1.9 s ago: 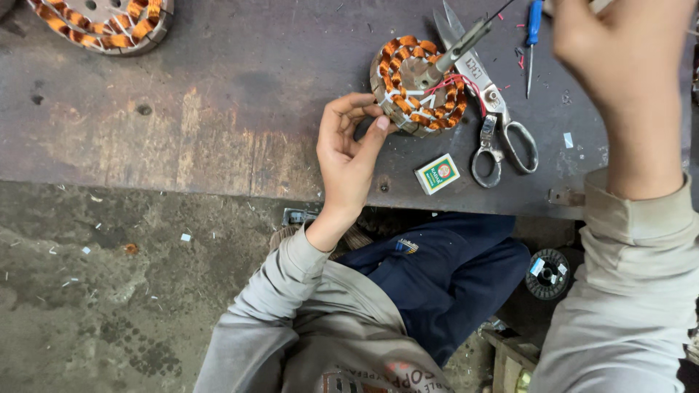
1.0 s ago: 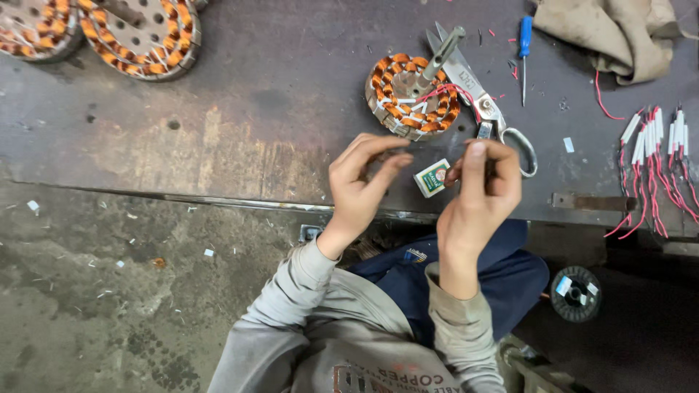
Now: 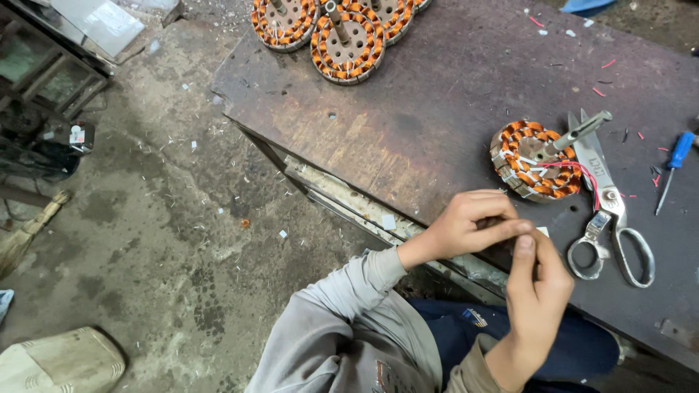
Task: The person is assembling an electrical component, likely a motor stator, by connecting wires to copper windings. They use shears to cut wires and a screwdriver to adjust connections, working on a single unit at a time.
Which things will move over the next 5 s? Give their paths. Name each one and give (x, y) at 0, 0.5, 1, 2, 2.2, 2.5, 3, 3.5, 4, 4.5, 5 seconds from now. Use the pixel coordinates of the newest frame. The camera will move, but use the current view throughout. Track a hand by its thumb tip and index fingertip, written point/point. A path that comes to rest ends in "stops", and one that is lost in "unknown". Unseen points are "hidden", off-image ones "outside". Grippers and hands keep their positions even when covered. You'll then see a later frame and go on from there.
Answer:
thin black wire: (541, 236) (524, 247) (506, 257) (492, 261) (492, 258) (491, 259) (489, 261) (488, 264) (498, 259) (530, 252) (551, 264)
left hand: (523, 228)/(513, 225) (526, 240)/(497, 232) (506, 258)/(493, 244) (506, 250)/(465, 244) (502, 248)/(473, 239) (495, 275)/(501, 261) (489, 274)/(473, 255) (500, 260)/(478, 244) (508, 252)/(486, 239) (498, 238)/(490, 228) (537, 205)/(524, 197)
right hand: (526, 241)/(525, 232) (494, 252)/(501, 249) (475, 254)/(495, 263) (466, 268)/(488, 277) (469, 269)/(487, 276) (471, 268)/(476, 254) (471, 273)/(494, 284) (472, 266)/(495, 282) (477, 269)/(500, 285) (542, 269)/(553, 265) (560, 288)/(573, 290)

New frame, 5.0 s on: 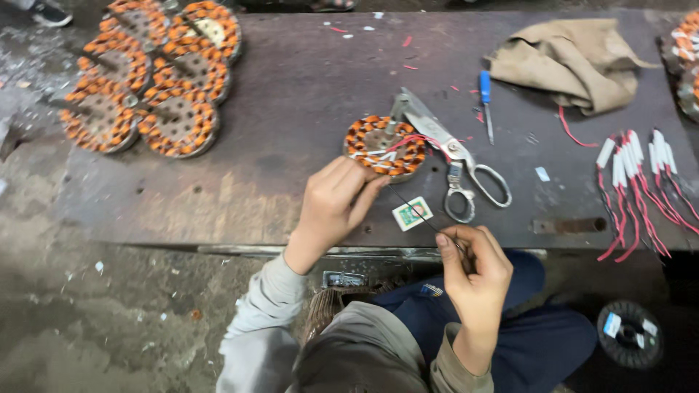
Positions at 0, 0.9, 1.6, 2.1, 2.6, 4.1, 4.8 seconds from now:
thin black wire: (426, 219) (494, 152) (431, 67) (417, 75) (400, 90) (394, 97) (395, 100)
left hand: (384, 183)/(370, 181) (382, 111)/(382, 120) (386, 100)/(395, 85) (388, 102)/(397, 90) (384, 103)/(393, 90) stops
right hand: (440, 236)/(450, 232) (511, 148)/(516, 151) (492, 72)/(481, 61) (461, 61)/(447, 62) (427, 82)/(421, 80) (421, 95)/(411, 87) (415, 99)/(408, 93)

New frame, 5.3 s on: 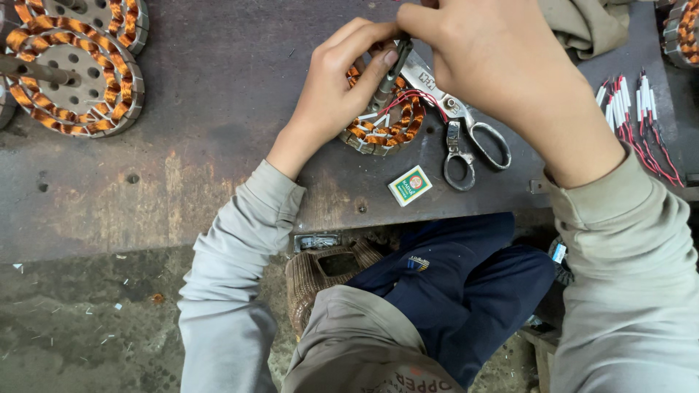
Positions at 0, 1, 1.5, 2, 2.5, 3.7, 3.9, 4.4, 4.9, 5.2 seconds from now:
copper-wound stator with red lead wires: (383, 115) (382, 113) (385, 114) (384, 115) (387, 113) (381, 112) (379, 111) (371, 112) (373, 115) (370, 120)
thin black wire: (404, 46) (404, 48) (418, 35) (416, 37) hidden hidden (396, 42) (394, 32) (423, 21) (422, 28)
left hand: (392, 53)/(397, 30) (391, 54)/(396, 33) (400, 58)/(408, 30) (407, 56)/(411, 32) (408, 56)/(406, 26) (391, 58)/outside (398, 56)/outside (391, 52)/(389, 18) (387, 44)/(386, 39) (387, 51)/(384, 44)
right hand: (446, 38)/(424, 33) (438, 45)/(426, 36) (452, 23)/(445, 20) (449, 31)/(441, 25) (442, 54)/(431, 33) (409, 59)/(407, 39) (423, 57)/(409, 35) (412, 22)/(394, 4) (495, 2)/(495, 11) (452, 61)/(480, 64)

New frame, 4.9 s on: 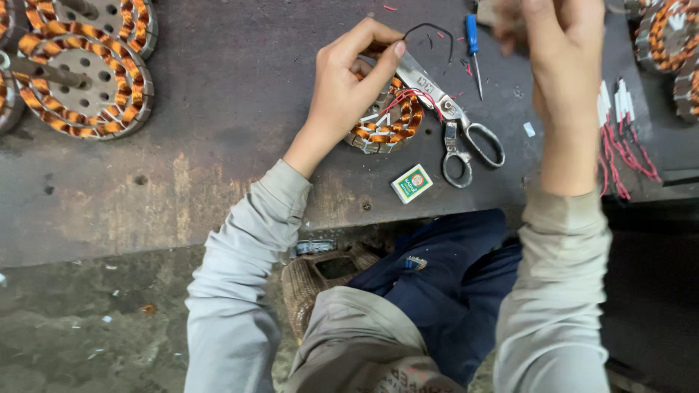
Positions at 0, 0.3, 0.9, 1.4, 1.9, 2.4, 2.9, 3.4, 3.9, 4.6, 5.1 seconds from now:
copper-wound stator with red lead wires: (384, 115) (377, 122) (369, 136) (380, 138) (391, 127) (405, 106) (396, 106) (391, 107) (392, 107) (398, 108) (385, 113)
thin black wire: (433, 26) (432, 32) (437, 42) (451, 65) (443, 56) (454, 60) (450, 63) (446, 60) (452, 62) (441, 53) (433, 51)
blue-handled screwdriver: (474, 52) (470, 46) (499, 46) (517, 104) (452, 168) (443, 173) (424, 160) (415, 157) (440, 139) (511, 122) (479, 55)
left hand: (398, 48)/(397, 43) (398, 55)/(395, 48) (397, 66)/(398, 57) (413, 77)/(414, 61) (406, 71)/(407, 60) (409, 66)/(409, 57) (403, 68)/(403, 60) (401, 66)/(399, 61) (403, 67)/(402, 61) (395, 65)/(388, 68) (388, 65)/(381, 69)
right hand: (499, 8)/(499, 16) (454, 67)/(481, 69) (499, 41)/(500, 51) (512, 106)/(509, 104) (440, 158)/(465, 155) (429, 165)/(455, 165) (408, 148)/(430, 149) (395, 141)/(419, 146) (421, 127)/(443, 137) (496, 100)/(489, 116) (406, 116)/(419, 116)

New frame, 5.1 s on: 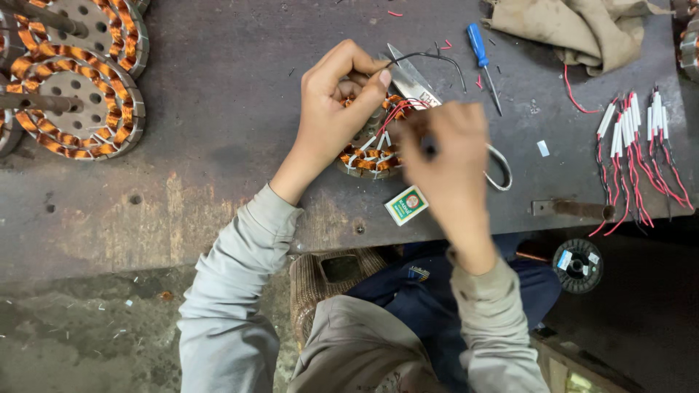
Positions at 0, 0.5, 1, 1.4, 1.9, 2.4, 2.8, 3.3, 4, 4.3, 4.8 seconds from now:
copper-wound stator with red lead wires: (374, 138) (374, 109) (369, 110) (383, 116) (402, 119) (395, 142) (386, 147) stops
thin black wire: (436, 56) (403, 48) (398, 57) hidden hidden hidden (388, 167) (355, 161) (362, 158) (357, 163) (354, 165)
left hand: (383, 75)/(375, 79) (384, 62)/(372, 68) (375, 65)/(367, 62) (389, 81)/(385, 70) (403, 85)/(399, 78) (391, 151)/(407, 130) (378, 217)/(365, 191) (345, 198)/(342, 191) (347, 199)/(345, 186) (336, 196)/(336, 182) (328, 189)/(332, 180)
right hand: (406, 128)/(420, 129) (386, 135)/(399, 120) (377, 131)/(396, 112) (385, 153)/(398, 137) (399, 187)/(412, 181) (447, 130)/(457, 113) (450, 189)/(444, 174) (483, 182)/(496, 164) (468, 149)/(454, 127) (460, 152)/(449, 129) (432, 185)/(436, 170)

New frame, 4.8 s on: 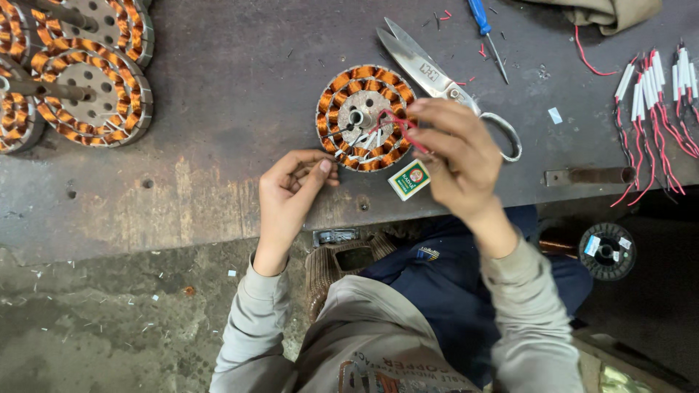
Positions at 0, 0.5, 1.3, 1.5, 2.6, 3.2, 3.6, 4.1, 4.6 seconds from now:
green and white matchbox: (410, 180) (420, 171) (427, 192) (428, 193) (436, 197) (437, 196) (438, 187) (434, 191) (430, 194)
left hand: (326, 166)/(329, 158) (334, 175)/(333, 161) (374, 206)/(368, 193) (371, 199)/(365, 187) (357, 187)/(357, 173) (364, 189)/(362, 178) (361, 195)/(363, 185) (359, 171)/(364, 148) (391, 168)/(392, 156)
right hand: (418, 151)/(420, 134) (377, 164)/(374, 153) (386, 183)/(353, 157) (394, 189)/(356, 153) (376, 183)/(379, 176) (380, 182)/(379, 178) (377, 193)/(376, 185) (414, 182)/(417, 176) (449, 175)/(455, 166)

